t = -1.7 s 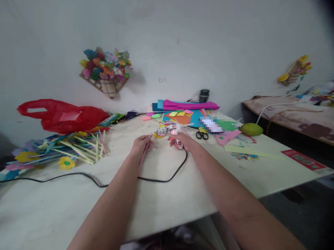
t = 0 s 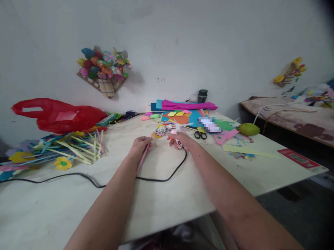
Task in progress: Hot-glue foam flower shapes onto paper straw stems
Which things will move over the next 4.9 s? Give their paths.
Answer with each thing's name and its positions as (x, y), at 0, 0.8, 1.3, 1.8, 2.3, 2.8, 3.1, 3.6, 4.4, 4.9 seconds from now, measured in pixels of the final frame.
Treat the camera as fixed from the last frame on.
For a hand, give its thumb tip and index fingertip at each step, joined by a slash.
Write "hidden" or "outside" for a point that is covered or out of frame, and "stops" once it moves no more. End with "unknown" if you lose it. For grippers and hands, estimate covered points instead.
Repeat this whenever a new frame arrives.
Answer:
white hot glue gun: (173, 130) (172, 130) (172, 130) (173, 130) (173, 130) (172, 130) (172, 130) (165, 129) hidden hidden
pink paper straw: (144, 156) (144, 156) (144, 155) (144, 156) (144, 156) (144, 155) (144, 156) (135, 149) (137, 147) (141, 145)
left hand: (154, 138)/(152, 141) (154, 138)/(152, 141) (154, 138)/(152, 141) (155, 138)/(153, 141) (154, 138)/(152, 141) (154, 138)/(152, 141) (152, 137)/(151, 140) (139, 132)/(140, 131) (142, 125)/(143, 126) (146, 128)/(145, 130)
right hand: (167, 134)/(168, 140) (166, 136)/(171, 142) (165, 136)/(171, 141) (166, 135)/(171, 141) (166, 136)/(171, 142) (165, 137)/(170, 141) (164, 136)/(171, 142) (162, 136)/(162, 134) (138, 141)/(135, 138) unknown

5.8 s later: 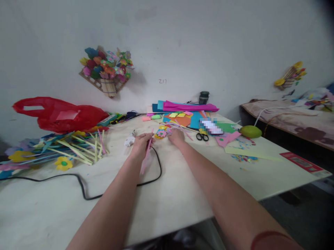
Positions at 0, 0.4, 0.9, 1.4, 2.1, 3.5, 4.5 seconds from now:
purple foam flower: (170, 131) (169, 129) (166, 127) (161, 131) (159, 133) (159, 135) (156, 134)
right hand: (169, 134)/(170, 132) (172, 132)/(171, 133) (170, 126)/(168, 129) (164, 133)/(164, 132) (163, 133)/(160, 131) (159, 136)/(156, 135) (159, 137)/(157, 132)

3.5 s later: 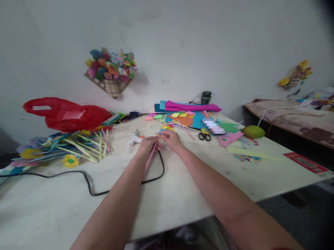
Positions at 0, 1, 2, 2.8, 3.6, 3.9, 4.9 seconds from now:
purple foam flower: (161, 134) (159, 133) (159, 132) (160, 133) (158, 132) (156, 130) (158, 126)
left hand: (161, 138)/(161, 138) (159, 137)/(159, 137) (162, 136)/(160, 136) (163, 136)/(160, 136) (161, 135)/(159, 137) (157, 132)/(155, 134) (158, 132)/(157, 132)

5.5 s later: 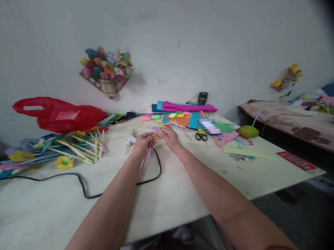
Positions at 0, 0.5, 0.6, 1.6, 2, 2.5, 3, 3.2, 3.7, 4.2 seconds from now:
pink paper straw: (147, 153) (147, 152) (147, 152) (147, 147) (146, 145) (144, 140) (148, 138) (142, 138) (149, 126) (149, 124)
purple foam flower: (157, 130) (156, 131) (156, 131) (150, 127) (141, 125) (137, 125) (138, 120) (131, 121) (142, 107) (144, 105)
left hand: (157, 134)/(156, 134) (158, 135)/(157, 135) (158, 136)/(157, 136) (150, 133)/(149, 133) (144, 131)/(143, 130) (140, 129)/(139, 129) (145, 129)/(144, 130) (138, 128)/(137, 129) (153, 131)/(151, 134) (154, 132)/(153, 135)
right hand: (160, 131)/(156, 132) (160, 133)/(158, 136) (160, 133)/(158, 136) (160, 132)/(158, 131) (148, 140)/(150, 145) (146, 144)/(150, 149) (148, 141)/(150, 146) (147, 146)/(150, 151) (151, 137)/(152, 143) (151, 137)/(153, 142)

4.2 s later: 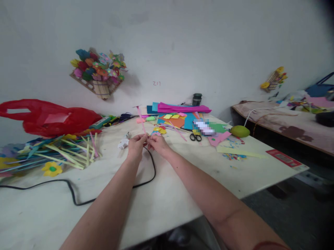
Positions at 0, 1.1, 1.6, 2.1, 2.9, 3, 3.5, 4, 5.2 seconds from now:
pink paper straw: (143, 126) (92, 134) (84, 139) hidden hidden hidden hidden hidden hidden
purple foam flower: (137, 107) (84, 125) (74, 133) hidden hidden hidden hidden hidden hidden
pink paper straw: (182, 136) (182, 136) (182, 136) (182, 136) hidden hidden hidden (165, 131) (143, 161)
left hand: (148, 134)/(148, 137) (101, 142)/(98, 141) (95, 145)/(88, 146) (104, 134)/(101, 138) (138, 132)/(138, 137) (139, 132)/(139, 137) (141, 133)/(141, 137) (140, 132)/(141, 134) (147, 137)/(150, 138)
right hand: (145, 139)/(148, 144) (151, 141)/(151, 144) (158, 136)/(157, 139) (169, 130)/(166, 132) (175, 138)/(176, 136) (174, 137)/(177, 137) (175, 137)/(177, 136) (163, 132)/(160, 130) (162, 130)/(160, 133)

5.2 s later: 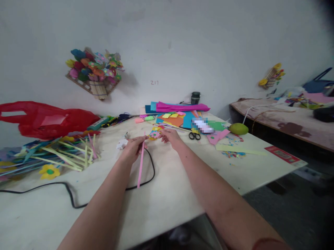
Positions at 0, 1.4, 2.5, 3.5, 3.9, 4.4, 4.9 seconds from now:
white hot glue gun: (123, 144) (123, 144) (123, 144) (123, 144) (130, 140) (138, 136) (144, 132)
pink paper straw: (141, 162) (141, 170) (141, 169) (137, 162) (128, 156) (128, 154) (119, 157)
left hand: (146, 137)/(148, 138) (155, 142)/(153, 146) (154, 142)/(151, 146) (142, 135)/(143, 138) (130, 133)/(131, 133) (126, 131)/(127, 131) (123, 131)/(123, 132)
right hand: (160, 130)/(159, 132) (150, 137)/(152, 140) (151, 137)/(151, 140) (148, 136)/(147, 137) (134, 147)/(134, 142) (133, 146)/(130, 144) (152, 136)/(152, 131)

